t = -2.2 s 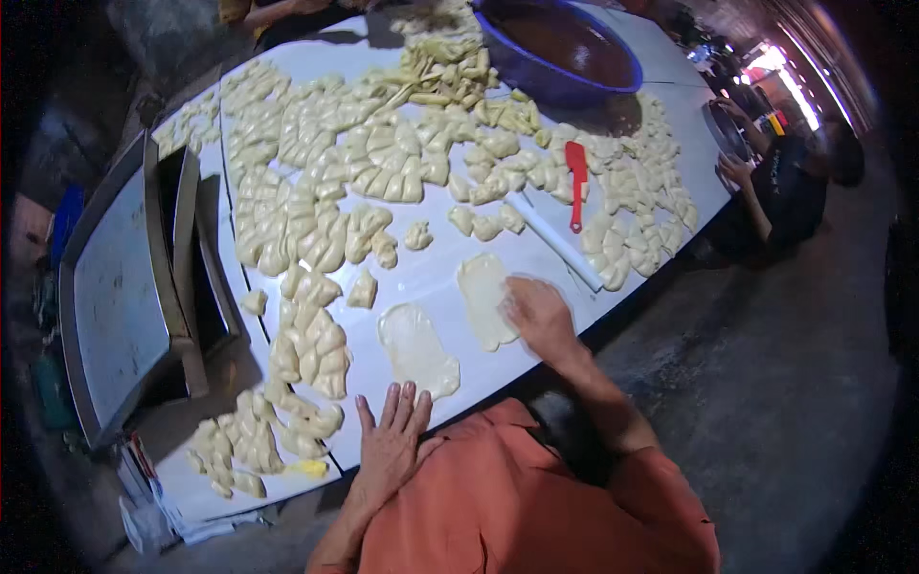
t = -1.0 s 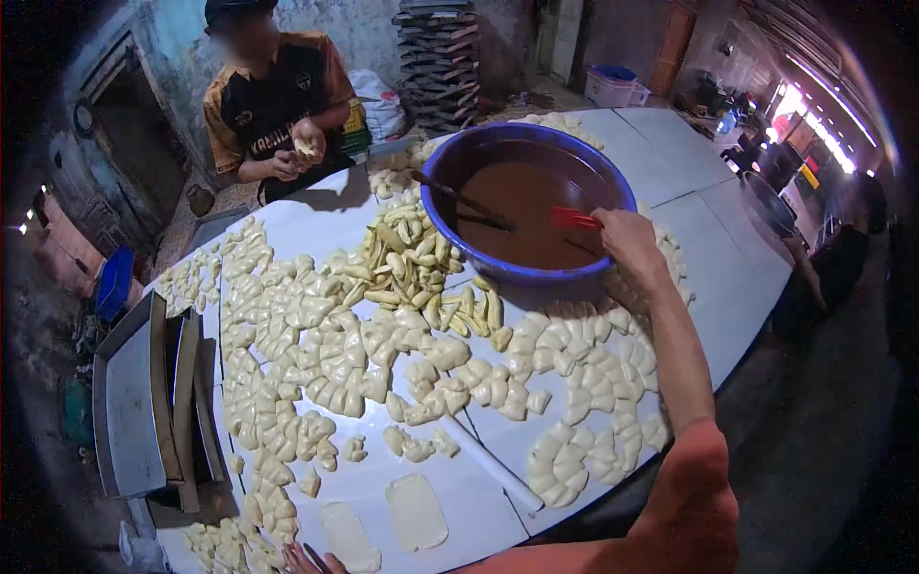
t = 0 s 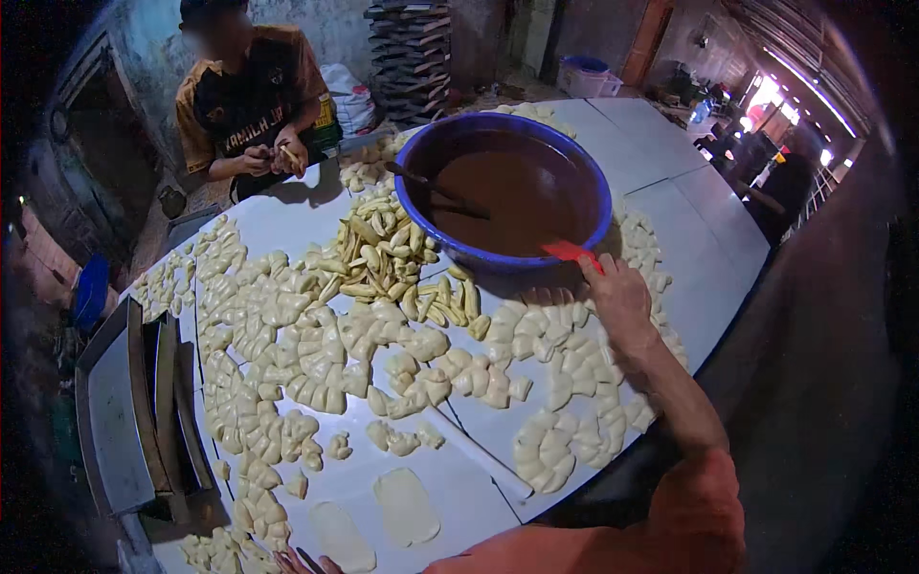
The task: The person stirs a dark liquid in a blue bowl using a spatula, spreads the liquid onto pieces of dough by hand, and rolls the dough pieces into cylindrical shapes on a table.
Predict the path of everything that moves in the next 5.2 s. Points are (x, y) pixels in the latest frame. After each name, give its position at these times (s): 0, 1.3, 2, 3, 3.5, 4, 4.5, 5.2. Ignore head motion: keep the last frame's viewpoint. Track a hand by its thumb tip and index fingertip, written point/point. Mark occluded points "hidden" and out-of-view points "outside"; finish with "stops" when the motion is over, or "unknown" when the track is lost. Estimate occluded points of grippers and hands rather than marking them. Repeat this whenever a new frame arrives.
red plastic spatula: (582, 257) (593, 269) (515, 278) (443, 259) (450, 246) (438, 252) (436, 254) (447, 248)
long dark metal ladle: (439, 191) (439, 191) (439, 191) (493, 181) (574, 158) (535, 205) (520, 194) (517, 167)
left hand: (326, 555)/(291, 546) (548, 383)/(539, 361) (526, 297)/(536, 304) (465, 264)/(461, 276) (473, 254)/(470, 270) (465, 260)/(462, 271) stops
right hand: (597, 285)/(587, 260) (611, 286)/(608, 284) (470, 172)/(475, 163) (451, 113)/(455, 128) (601, 90)/(591, 113) (545, 124)/(541, 168) (515, 147)/(512, 179) (536, 123)/(526, 133)

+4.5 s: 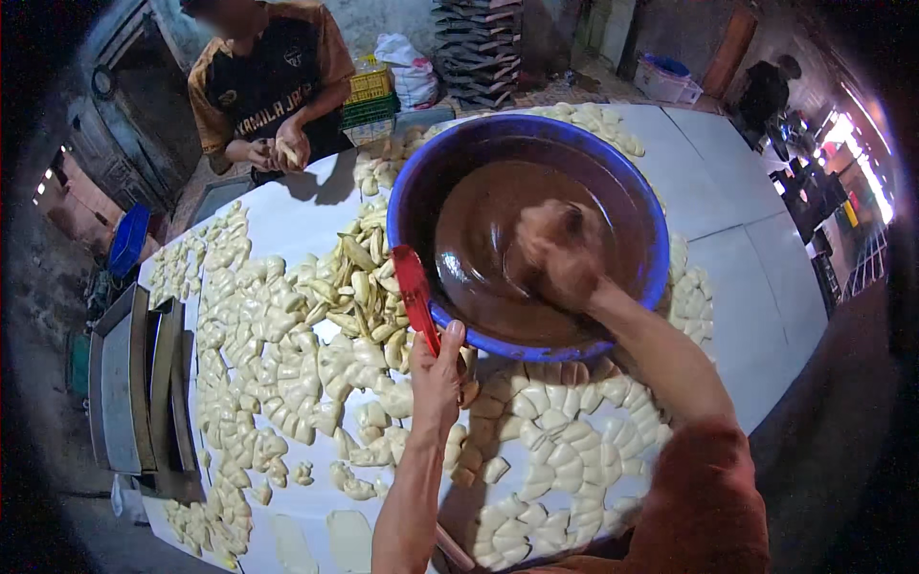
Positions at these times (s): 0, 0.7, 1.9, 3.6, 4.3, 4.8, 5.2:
long dark metal ladle: (553, 251) (565, 199) (523, 220) (476, 177) (599, 271) (555, 254) (521, 225)
right hand: (554, 184)/(547, 225) (599, 143)/(585, 153) (545, 166)/(540, 212) (489, 132)/(472, 124) (638, 176)/(623, 224) (576, 144)/(561, 192) (547, 171)/(529, 203)

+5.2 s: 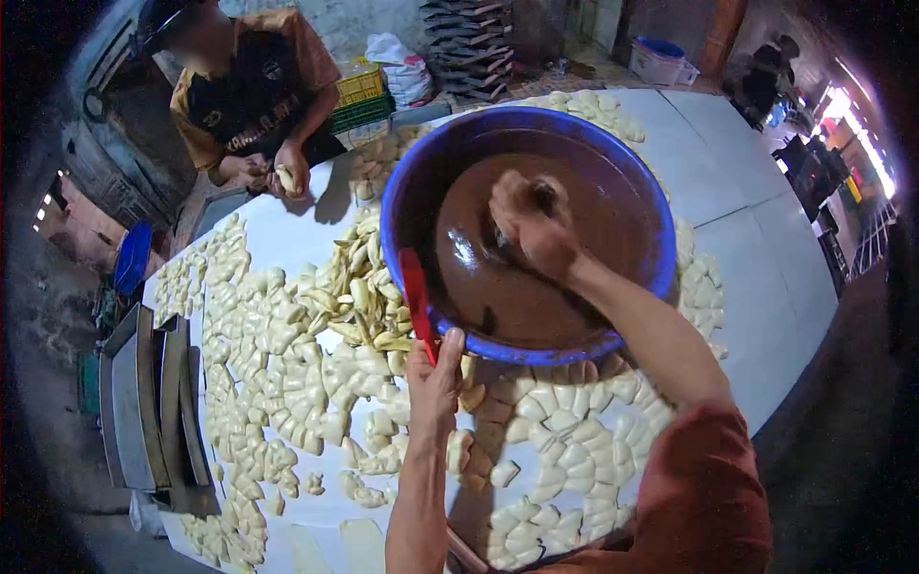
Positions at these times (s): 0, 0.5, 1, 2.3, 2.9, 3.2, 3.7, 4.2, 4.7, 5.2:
red plastic spatula: (421, 319) (442, 312) (445, 312) (451, 311) (435, 317) (449, 309) (432, 314) (445, 312) (423, 316) (444, 311)
long dark metal ladle: (520, 222) (610, 238) (642, 181) (648, 202) (486, 289) (522, 169) (575, 229) (666, 228) (540, 214) (567, 204)
left hand: (460, 325)/(454, 336) (476, 323)/(473, 331) (480, 320)/(477, 327) (480, 323)/(475, 334) (466, 324)/(462, 335) (478, 315)/(473, 330) (467, 322)/(461, 338) (474, 321)/(478, 336) (465, 321)/(465, 328) (473, 325)/(472, 328)
right hand: (544, 165)/(528, 199) (667, 150)/(646, 190) (645, 110)/(636, 133) (677, 117)/(659, 146) (447, 219)/(466, 260) (493, 119)/(488, 151) (621, 135)/(608, 172) (697, 160)/(681, 192) (556, 142)/(558, 170) (589, 121)/(578, 166)

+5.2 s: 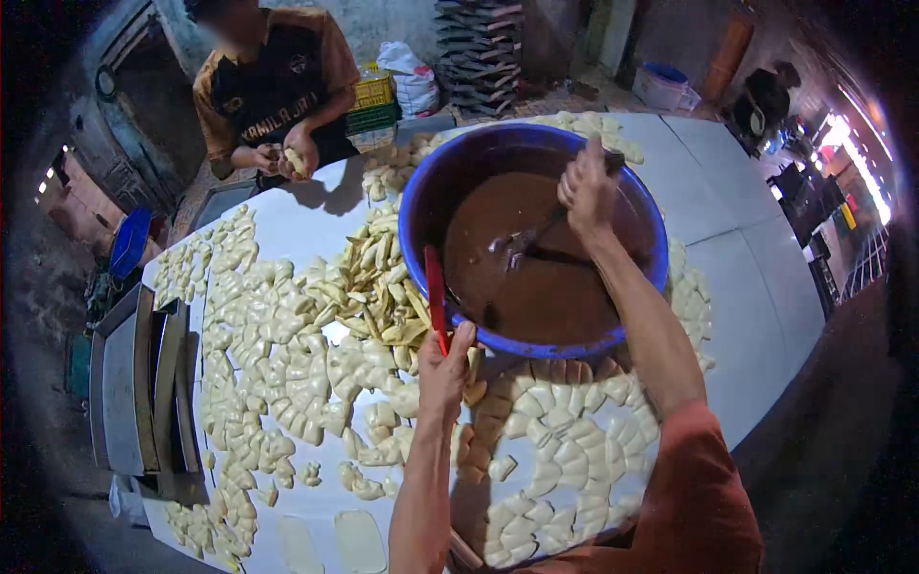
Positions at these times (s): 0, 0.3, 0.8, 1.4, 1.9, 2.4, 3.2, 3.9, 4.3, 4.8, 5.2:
red plastic spatula: (438, 313) (435, 313) (430, 318) (414, 340) (401, 353) (393, 364) (409, 365) (417, 400) (430, 395) (449, 406) (527, 387)
long dark metal ladle: (553, 218) (624, 210) (621, 219) (620, 214) (618, 204) (626, 197) (624, 201) (611, 200) (611, 199) (611, 207) (611, 207)
left hand: (465, 326)/(463, 330) (467, 324)/(469, 334) (458, 324)/(452, 326) (453, 354)/(442, 352) (440, 364)/(432, 362) (430, 372)/(425, 374) (431, 376)/(442, 378) (436, 407)/(457, 407) (447, 405)/(467, 405) (468, 409)/(492, 392) (523, 438)/(518, 397)
right hand: (575, 144)/(564, 184) (659, 136)/(649, 169) (647, 176)/(657, 200) (639, 172)/(643, 184) (652, 150)/(651, 171) (652, 149)/(653, 170) (677, 160)/(672, 177) (635, 166)/(656, 150) (638, 165)/(661, 148) (574, 328)/(578, 311) (547, 410)/(542, 403)

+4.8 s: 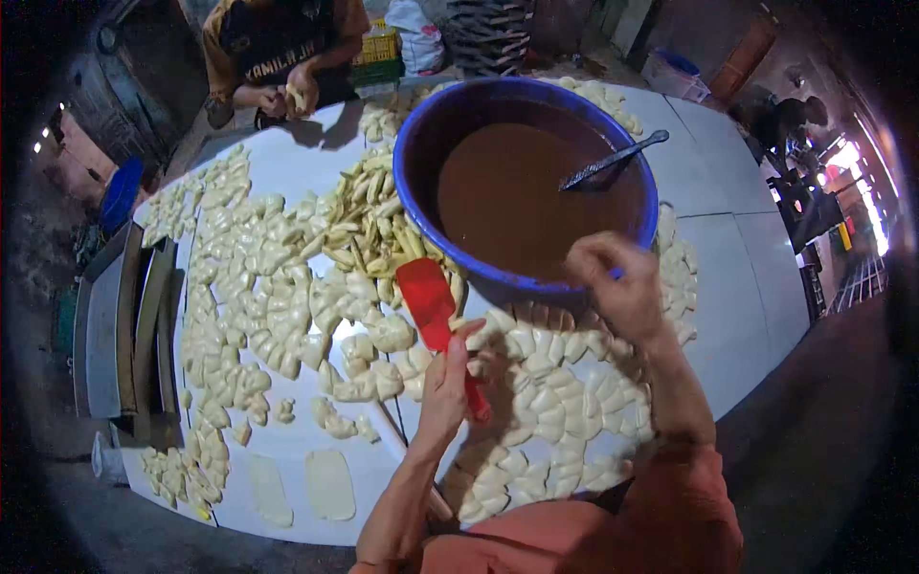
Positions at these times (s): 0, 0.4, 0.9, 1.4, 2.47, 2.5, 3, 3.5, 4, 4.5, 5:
red plastic spatula: (439, 333) (521, 319) (565, 219) (544, 226) (559, 256) (559, 255) (529, 284) (366, 484) (367, 492) (363, 481) (374, 480)
left hand: (459, 335)/(484, 325) (513, 371)/(510, 333) (339, 492)/(330, 484) (326, 502)/(300, 495) (324, 502)/(298, 494) (325, 501)/(298, 494) (331, 500)/(305, 492) (360, 518)/(349, 508) (359, 518)/(351, 509) (358, 517)/(349, 508) (355, 518)/(344, 507)
right hand: (573, 262)/(578, 249) (539, 346)/(534, 338) (581, 221)/(577, 208) (558, 234)/(555, 225) (561, 255)/(575, 263) (561, 255)/(575, 264) (529, 288)/(544, 291) (384, 488)/(382, 475) (385, 498)/(385, 487) (382, 490)/(381, 479) (385, 494)/(390, 482)

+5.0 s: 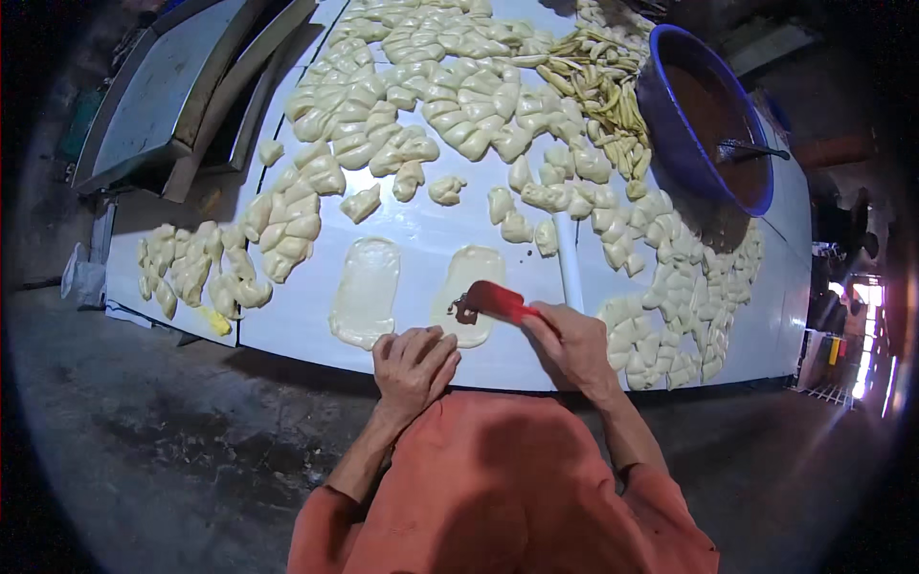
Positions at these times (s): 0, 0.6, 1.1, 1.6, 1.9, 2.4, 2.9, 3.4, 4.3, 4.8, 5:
red plastic spatula: (514, 309) (734, 167) (695, 172) (705, 176) (708, 162) (486, 267) (407, 290) (412, 287) (438, 285) (725, 197) (734, 213)
left hand: (455, 357)/(452, 339) (433, 356)/(432, 345) (428, 360)/(427, 338) (428, 360)/(425, 345) (433, 354)/(431, 340) (401, 360)/(387, 339) (401, 359)/(394, 344) (389, 358)/(385, 343) (376, 353)/(374, 341) (366, 350)/(365, 339) (362, 350)/(361, 340)
right hand: (527, 326)/(531, 314) (740, 180)/(734, 181) (702, 174)/(700, 177) (710, 178)/(707, 185) (716, 166)/(711, 173) (510, 263)/(505, 255) (435, 303)/(434, 289) (439, 306)/(435, 288) (467, 294)/(463, 296) (731, 222)/(731, 207) (740, 235)/(741, 225)

